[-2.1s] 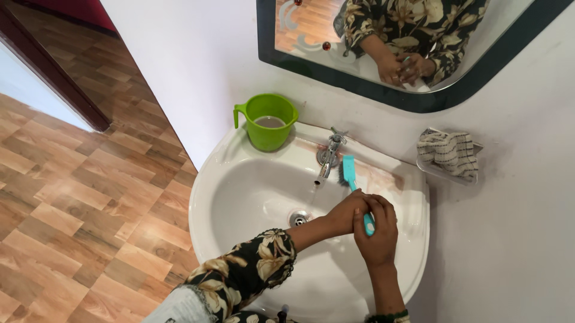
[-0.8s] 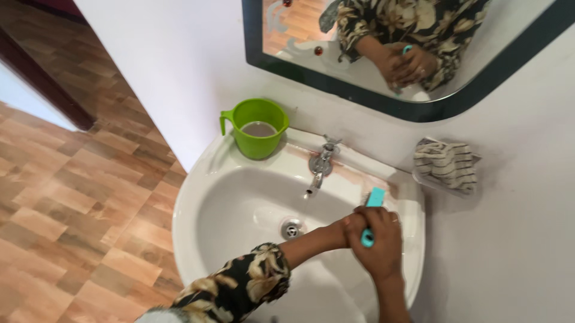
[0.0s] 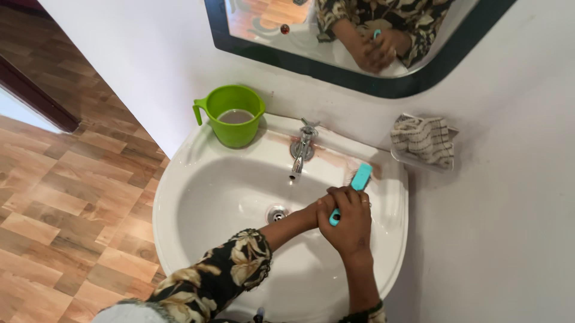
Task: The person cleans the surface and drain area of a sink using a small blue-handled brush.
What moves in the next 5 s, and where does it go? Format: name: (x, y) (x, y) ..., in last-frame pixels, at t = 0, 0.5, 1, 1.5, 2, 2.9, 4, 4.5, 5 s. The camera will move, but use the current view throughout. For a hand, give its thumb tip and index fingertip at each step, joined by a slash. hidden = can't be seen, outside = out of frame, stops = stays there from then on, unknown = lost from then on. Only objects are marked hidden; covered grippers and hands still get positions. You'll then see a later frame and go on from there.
small blue-handled scrub brush: (357, 187) (357, 176) (324, 173) (355, 187) (347, 186) (308, 177) (305, 185) (307, 181) (324, 184)
left hand: (351, 211)/(361, 202) (351, 208)/(357, 196) (350, 206)/(353, 201) (360, 218)/(365, 212) (358, 221)/(366, 212) (332, 216)/(337, 206) (323, 221)/(331, 207) (327, 217)/(331, 209) (353, 216)/(350, 216)
right hand: (323, 199)/(330, 188) (335, 189)/(335, 181) (333, 195)/(328, 183) (342, 208)/(340, 194) (335, 209)/(335, 194) (312, 209)/(306, 190) (296, 220)/(296, 199) (308, 211)/(305, 193) (348, 213)/(344, 195)

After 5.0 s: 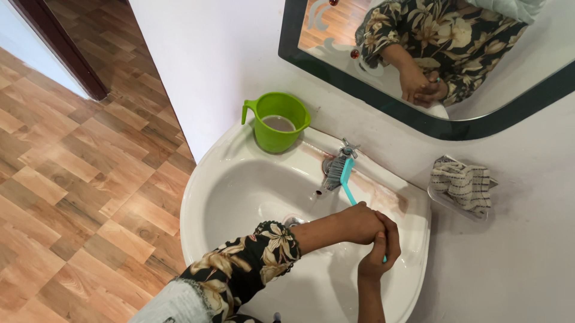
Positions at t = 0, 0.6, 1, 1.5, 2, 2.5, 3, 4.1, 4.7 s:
small blue-handled scrub brush: (352, 201) (351, 210) (353, 211) (350, 216) (350, 229) (367, 196) (354, 192) (327, 193) (328, 191)
left hand: (373, 238)/(370, 238) (371, 255)/(369, 253) (369, 262)/(373, 254) (366, 267)/(369, 259) (371, 267)/(369, 267) (375, 243)/(379, 237) (359, 237)/(364, 229) (331, 233)/(331, 229) (327, 228)/(331, 224)
right hand: (378, 235)/(375, 216) (381, 249)/(379, 229) (388, 249)/(385, 229) (383, 255)/(381, 234) (379, 266)/(377, 245) (366, 245)/(366, 222) (344, 238)/(343, 218) (308, 239)/(305, 217) (308, 236)/(308, 217)

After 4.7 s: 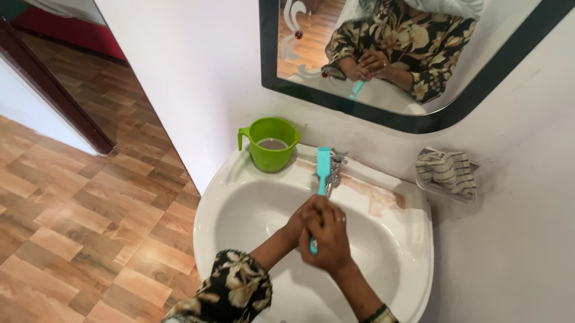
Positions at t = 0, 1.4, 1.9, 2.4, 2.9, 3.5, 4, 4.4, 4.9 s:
small blue-handled scrub brush: (322, 191) (326, 203) (327, 205) (326, 203) (328, 198) (317, 201) (304, 201) (288, 188) (278, 192)
left hand: (326, 227)/(330, 222) (333, 241)/(341, 229) (336, 235)/(347, 224) (335, 238)/(343, 230) (342, 237)/(350, 230) (331, 243)/(342, 236) (318, 244)/(324, 241) (301, 228)/(310, 223) (295, 219)/(304, 206)
right hand: (307, 232)/(305, 215) (310, 233)/(307, 216) (319, 232)/(318, 215) (317, 230)/(319, 209) (330, 223)/(330, 204) (309, 225)/(312, 205) (294, 226)/(297, 205) (278, 205)/(280, 186) (262, 209)/(263, 192)

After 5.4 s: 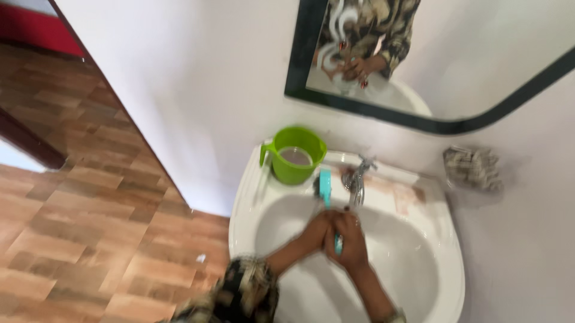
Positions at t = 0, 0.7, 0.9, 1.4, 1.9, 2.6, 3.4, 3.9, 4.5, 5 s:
small blue-handled scrub brush: (328, 205) (339, 190) (342, 202) (347, 194) (344, 184) (347, 212) (341, 187) (347, 200) (330, 276) (334, 267)
left hand: (343, 227)/(347, 222) (352, 213)/(355, 209) (351, 232)/(359, 223) (350, 222)/(357, 214) (345, 206)/(353, 194) (350, 238)/(357, 228) (348, 216)/(355, 209) (358, 236)/(366, 226) (351, 304)/(355, 298) (348, 292)/(353, 286)
right hand: (331, 231)/(326, 215) (346, 210)/(344, 196) (339, 230)/(337, 210) (342, 217)/(341, 200) (334, 204)/(336, 186) (340, 242)/(341, 223) (345, 214)/(343, 195) (352, 227)/(351, 207) (350, 305)/(343, 281) (344, 285)/(338, 270)

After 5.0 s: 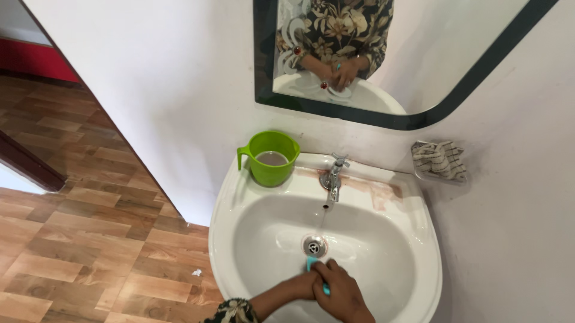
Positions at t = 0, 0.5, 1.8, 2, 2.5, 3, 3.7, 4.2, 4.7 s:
small blue-handled scrub brush: (314, 266) (313, 260) (262, 254) (270, 253) (267, 256) (284, 254) (333, 248) (332, 242) (324, 242)
left hand: (331, 293)/(336, 288) (332, 286)/(336, 277) (296, 281)/(296, 277) (299, 284)/(301, 277) (298, 287)/(301, 281) (309, 280)/(313, 272) (343, 275)/(347, 267) (348, 266)/(351, 258) (343, 265)/(341, 263)
right hand: (317, 279)/(313, 266) (318, 280)/(311, 264) (283, 268)/(277, 251) (283, 267)/(278, 248) (281, 272)/(274, 253) (293, 269)/(289, 252) (335, 267)/(330, 255) (349, 264)/(340, 249) (342, 253)/(336, 240)

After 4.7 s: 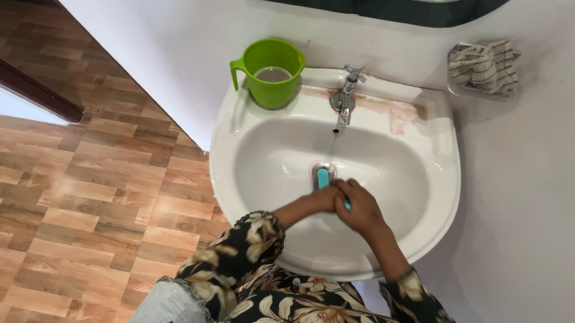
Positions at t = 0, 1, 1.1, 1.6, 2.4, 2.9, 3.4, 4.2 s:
small blue-handled scrub brush: (324, 185) (278, 205) (277, 209) (265, 204) (303, 205) (333, 233) (338, 248) (352, 216)
left hand: (346, 209)/(345, 207) (312, 224)/(315, 221) (303, 229)/(306, 223) (301, 228)/(301, 221) (330, 227)/(333, 219) (333, 237)/(339, 227) (337, 249)/(344, 239) (353, 223)/(351, 222)
right hand: (338, 196)/(333, 183) (298, 217)/(288, 200) (289, 225)/(279, 207) (289, 221)/(277, 203) (314, 221)/(306, 205) (315, 229)/(319, 213) (321, 238)/(319, 219) (331, 214)/(330, 205)

